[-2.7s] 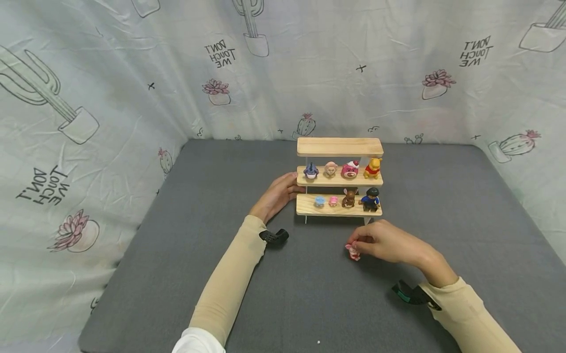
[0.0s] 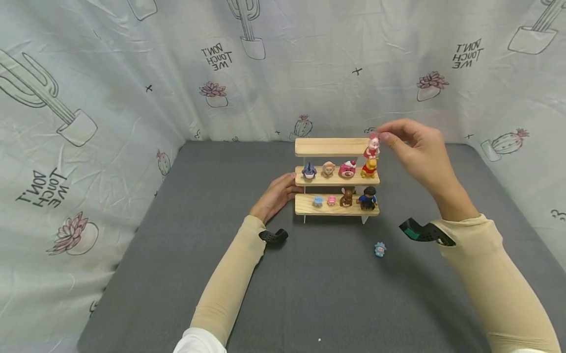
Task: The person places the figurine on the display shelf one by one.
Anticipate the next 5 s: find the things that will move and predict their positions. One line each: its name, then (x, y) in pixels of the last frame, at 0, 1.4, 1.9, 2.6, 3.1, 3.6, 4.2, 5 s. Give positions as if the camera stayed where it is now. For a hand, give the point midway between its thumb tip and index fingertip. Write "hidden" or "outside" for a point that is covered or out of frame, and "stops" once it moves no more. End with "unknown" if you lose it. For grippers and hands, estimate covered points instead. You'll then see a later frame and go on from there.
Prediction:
pink Piglet figurine: (372, 147) (366, 128) (364, 135) stops
right hand: (378, 133) (371, 116) (369, 122) (368, 125) (399, 111) (414, 139) (420, 178) (387, 227)

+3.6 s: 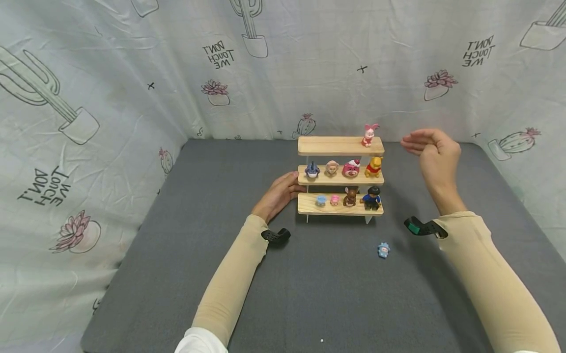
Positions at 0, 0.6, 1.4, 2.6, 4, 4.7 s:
right hand: (420, 137) (426, 177) (393, 227) (380, 248) (378, 253) (376, 256)

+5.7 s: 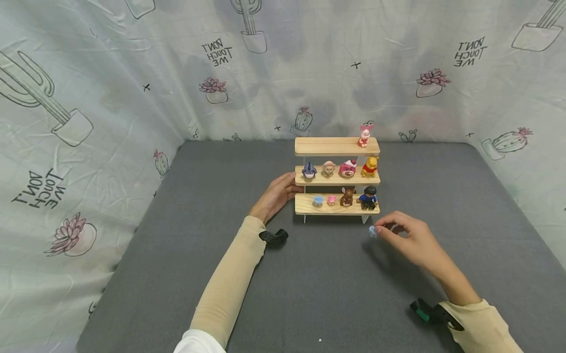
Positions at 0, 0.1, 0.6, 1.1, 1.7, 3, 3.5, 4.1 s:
small light blue figurine: (373, 231) (372, 229) (370, 213) (367, 193) (354, 168) (338, 138) (330, 139) (327, 144)
right hand: (375, 230) (375, 227) (373, 212) (369, 191) (358, 164) (339, 132) (329, 134) (326, 138)

